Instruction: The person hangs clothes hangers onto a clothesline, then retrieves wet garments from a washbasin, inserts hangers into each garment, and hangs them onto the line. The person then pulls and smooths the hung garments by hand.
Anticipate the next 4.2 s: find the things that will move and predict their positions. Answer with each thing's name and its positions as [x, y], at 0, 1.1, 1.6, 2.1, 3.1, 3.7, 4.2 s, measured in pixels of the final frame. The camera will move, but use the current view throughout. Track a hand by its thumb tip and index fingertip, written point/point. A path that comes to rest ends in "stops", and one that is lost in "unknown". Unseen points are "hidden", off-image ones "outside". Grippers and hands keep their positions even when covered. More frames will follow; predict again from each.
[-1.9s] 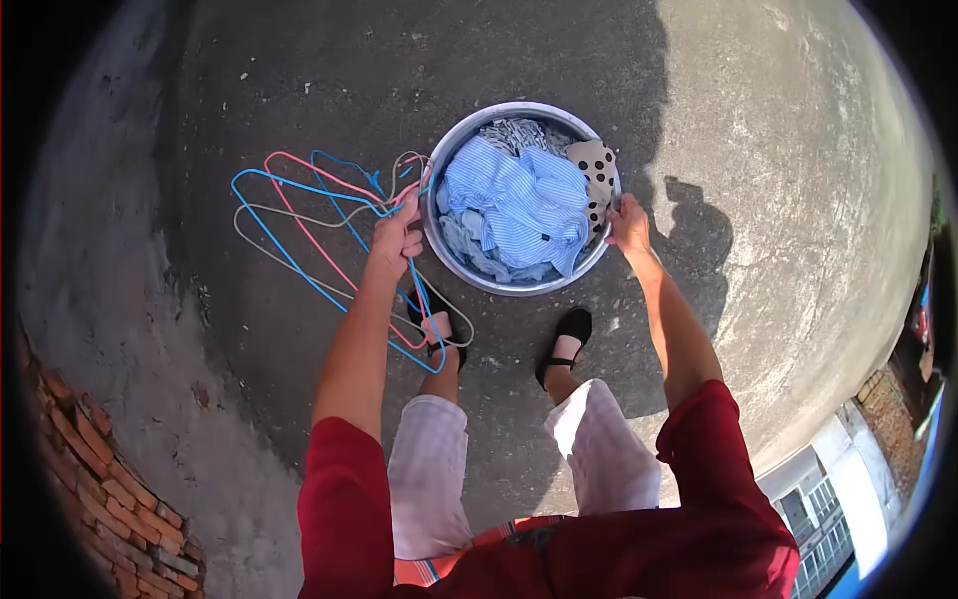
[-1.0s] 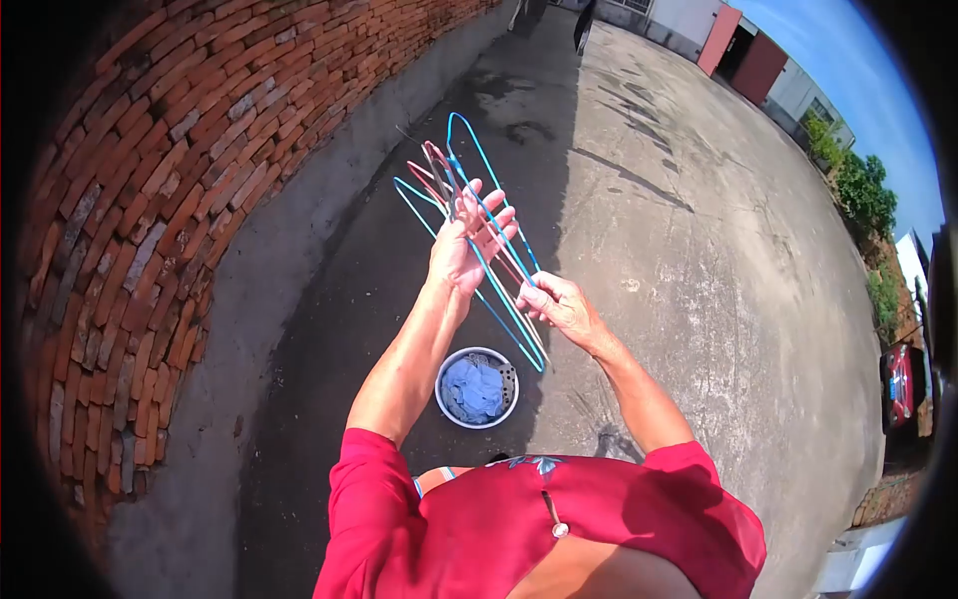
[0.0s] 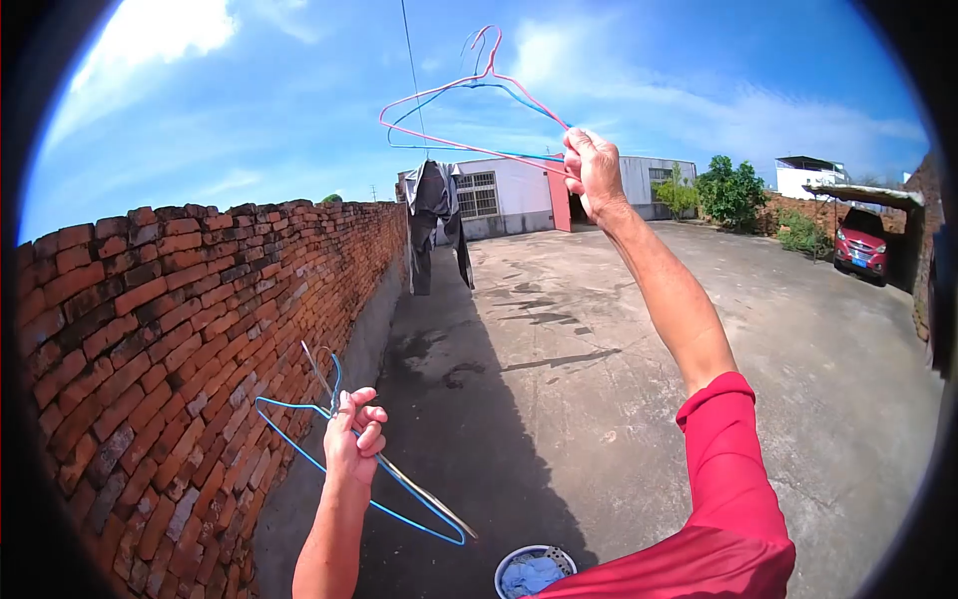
light blue hanger: [356, 467] [371, 433] [461, 447] [482, 471] [340, 397] [436, 408] [364, 349]
beige hanger: [386, 461] [406, 413] [468, 402] [592, 387] outside [514, 262] [491, 252]
pair of pink and teal hangers: [479, 120] hidden hidden hidden [379, 27] stops
left hand: [342, 391]/[369, 393] [337, 346]/[362, 340] [492, 369]/[505, 371] [468, 416]/[467, 439] [276, 330]/[300, 318] [460, 293]/[436, 329] [413, 262]/[381, 284]
right hand: [574, 127]/[565, 145] [450, 372]/[440, 338] [556, 409]/[551, 423] [649, 401]/[647, 410] [499, 50]/[442, 87] [488, 366]/[454, 389] [687, 189]/[661, 210]

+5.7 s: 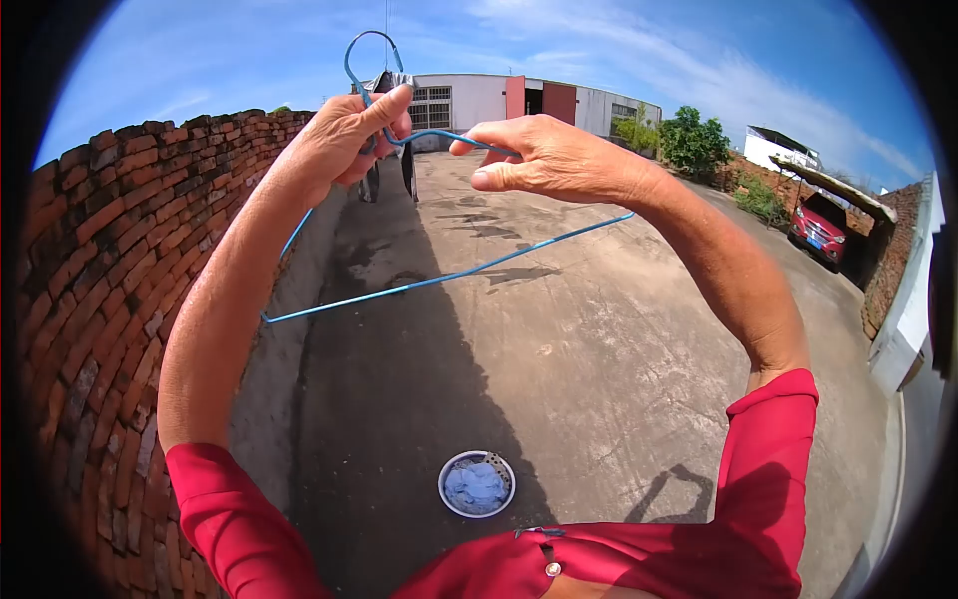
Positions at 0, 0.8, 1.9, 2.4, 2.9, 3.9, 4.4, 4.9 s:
light blue hanger: [427, 217] [572, 329] [583, 479] [584, 501] [587, 500] [580, 492] [565, 441] [475, 363]
black-and-white patterned shirt: hidden hidden [466, 461] [466, 461] [466, 461] [473, 464] [480, 403] [471, 372]
blue striped shirt: [474, 485] [474, 485] [478, 463] [466, 490] stops
left hand: [407, 86]/[398, 138] [592, 322]/[592, 337] [466, 457]/[461, 454] [483, 480]/[476, 478] [488, 480]/[484, 483] [476, 467]/[468, 462] [477, 406]/[475, 406] [474, 362]/[471, 360]
right hand: [468, 183]/[462, 148] [582, 278]/[572, 289] [591, 470]/[589, 479] [590, 496]/[590, 504] [593, 494]/[592, 503] [585, 488]/[585, 496] [571, 438]/[569, 447] [472, 366]/[474, 365]

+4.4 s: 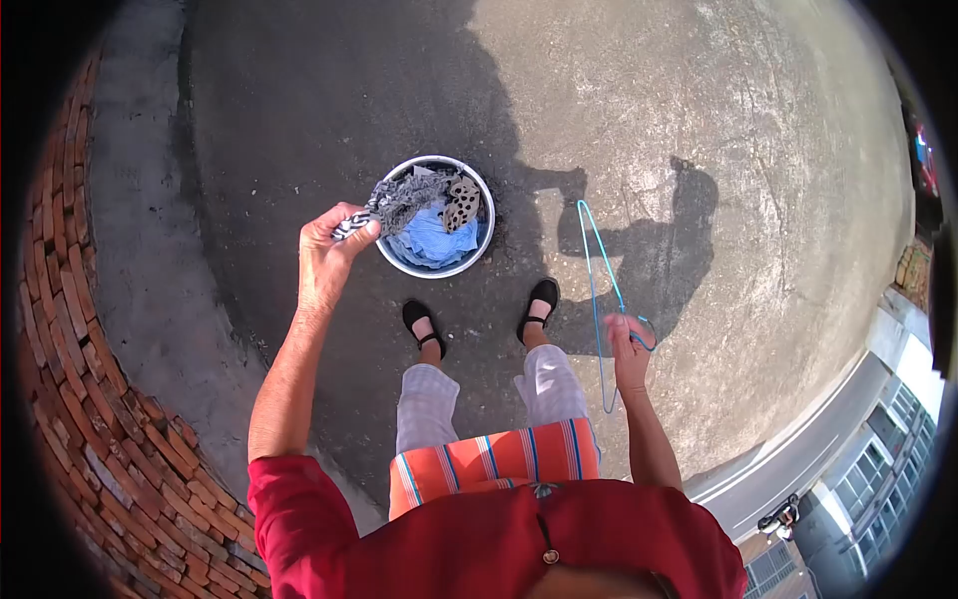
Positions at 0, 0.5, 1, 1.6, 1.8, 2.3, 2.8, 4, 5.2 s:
light blue hanger: [606, 307] [248, 334] hidden hidden hidden hidden hidden hidden hidden
black-and-white patterned shirt: [392, 202] [254, 378] hidden hidden hidden hidden hidden hidden hidden
left hand: [381, 227]/[375, 226] [230, 392]/[214, 363] [362, 353]/[310, 300] unknown
right hand: [619, 318]/[607, 324] [239, 368]/[253, 328] unknown

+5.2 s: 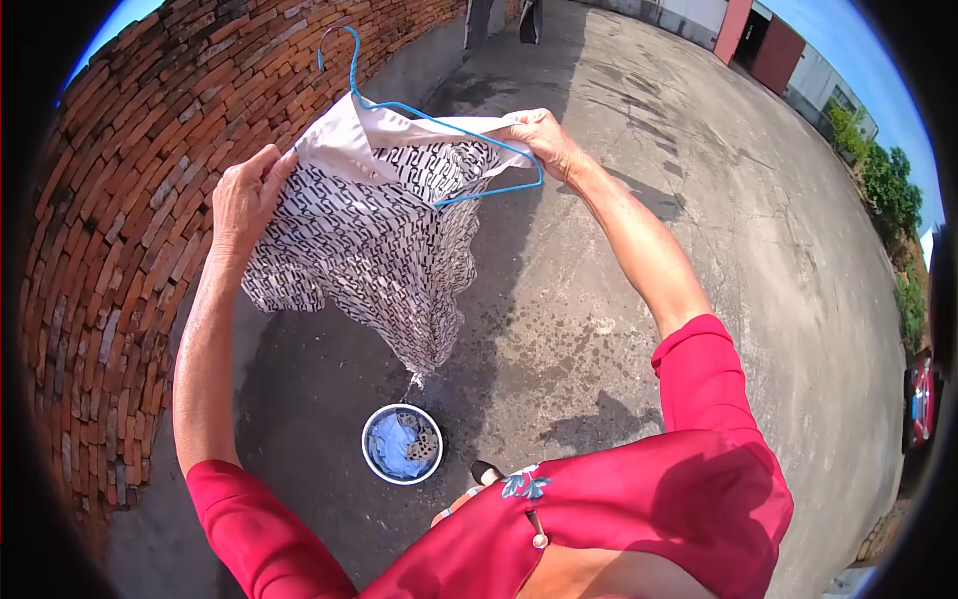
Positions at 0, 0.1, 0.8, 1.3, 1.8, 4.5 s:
light blue hanger: [419, 153] [394, 159] [317, 173] [338, 133] [335, 121] hidden
black-and-white patterned shirt: [374, 232] [357, 238] [355, 224] [380, 156] [390, 163] outside
left hand: [295, 155]/[275, 170] [271, 174]/[257, 191] [307, 155]/[296, 160] [325, 121]/[314, 115] [316, 92]/[311, 101] [352, 230]/[361, 235]
right hand: [493, 129]/[485, 132] [470, 130]/[464, 132] [413, 119]/[413, 120] [426, 91]/[425, 92] [427, 76]/[430, 79] outside

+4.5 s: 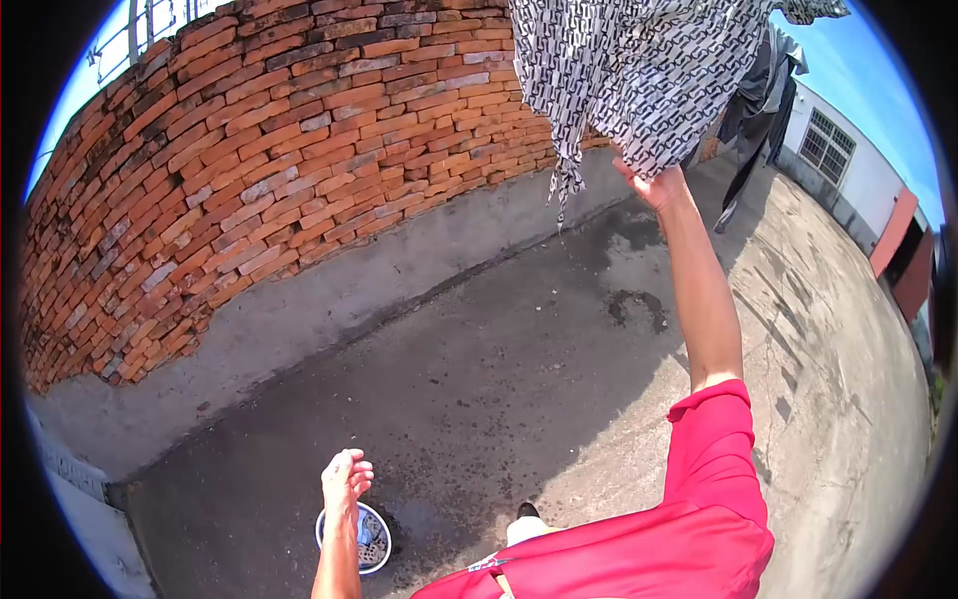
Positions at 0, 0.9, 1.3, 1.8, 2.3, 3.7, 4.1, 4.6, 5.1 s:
black-and-white patterned shirt: [636, 75] [543, 33] [645, 45] [546, 108] hidden hidden hidden hidden hidden
blue striped shirt: [362, 530] [362, 530] [362, 530] [362, 530] [362, 530] [354, 534] [327, 545] [297, 546] [297, 553]
left hand: [346, 451]/[358, 454] [403, 109]/[419, 122] [550, 99]/[560, 94] [383, 194]/[374, 172] [292, 589]/[293, 587] [334, 556]/[335, 551] [300, 567]/[302, 561] [275, 571]/[278, 569] [254, 550]/[257, 551]
right hand: [647, 128]/[632, 123] [614, 89]/[589, 80] [660, 108]/[633, 89] [664, 187]/[664, 196] [480, 513]/[481, 514] [355, 537]/[353, 535] [334, 537]/[334, 530] [319, 574]/[319, 557] [310, 557]/[310, 547]

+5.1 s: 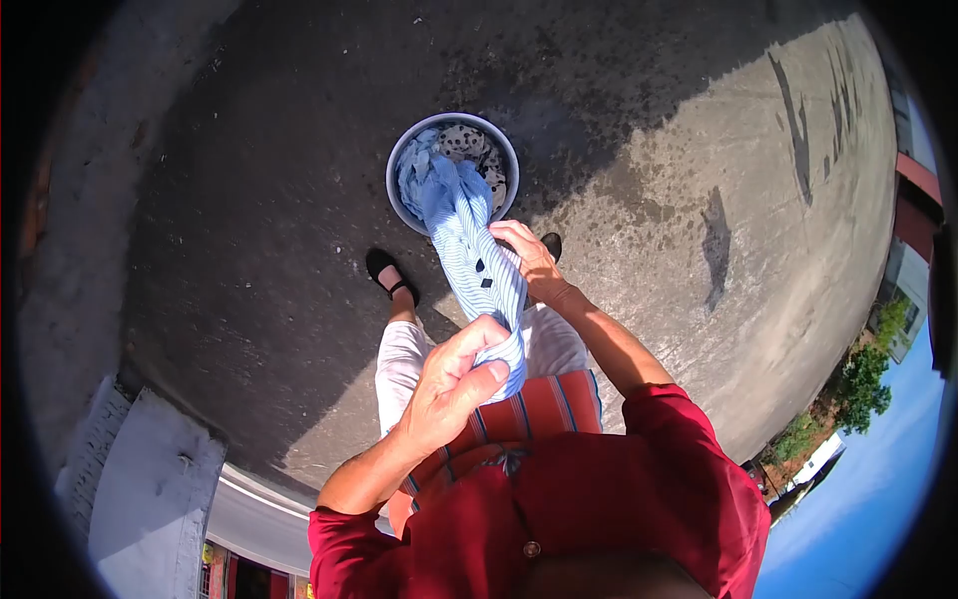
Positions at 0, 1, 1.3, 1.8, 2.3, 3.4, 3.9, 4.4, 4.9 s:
blue striped shirt: [476, 262] [494, 229] [477, 177] [453, 165] [448, 170] [572, 226] hidden hidden hidden
left hand: [505, 368]/[506, 362] [502, 368]/[479, 366] [422, 226]/[410, 232] [446, 165]/[445, 153] [445, 158]/[443, 149] unknown
right hand: [499, 257]/[491, 232] [578, 260]/[559, 242] [536, 203]/[524, 197] [466, 171]/[457, 151] [466, 166]/[457, 150] [916, 174]/[880, 160] unknown

